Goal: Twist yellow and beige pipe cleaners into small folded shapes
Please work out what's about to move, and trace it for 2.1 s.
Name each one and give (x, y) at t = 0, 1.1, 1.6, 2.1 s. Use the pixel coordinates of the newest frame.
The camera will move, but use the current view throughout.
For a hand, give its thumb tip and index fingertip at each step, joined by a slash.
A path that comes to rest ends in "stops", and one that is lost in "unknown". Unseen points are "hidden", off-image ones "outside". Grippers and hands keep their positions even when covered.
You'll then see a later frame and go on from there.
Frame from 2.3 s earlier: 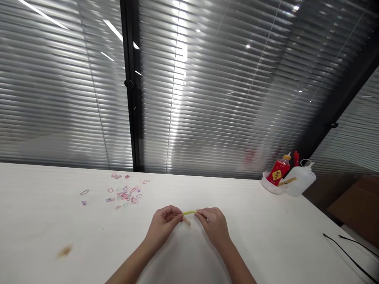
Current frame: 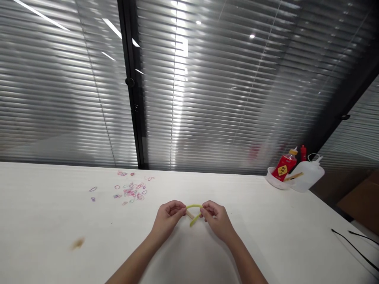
left hand: (187, 210)/(186, 210) (192, 212)/(189, 217) stops

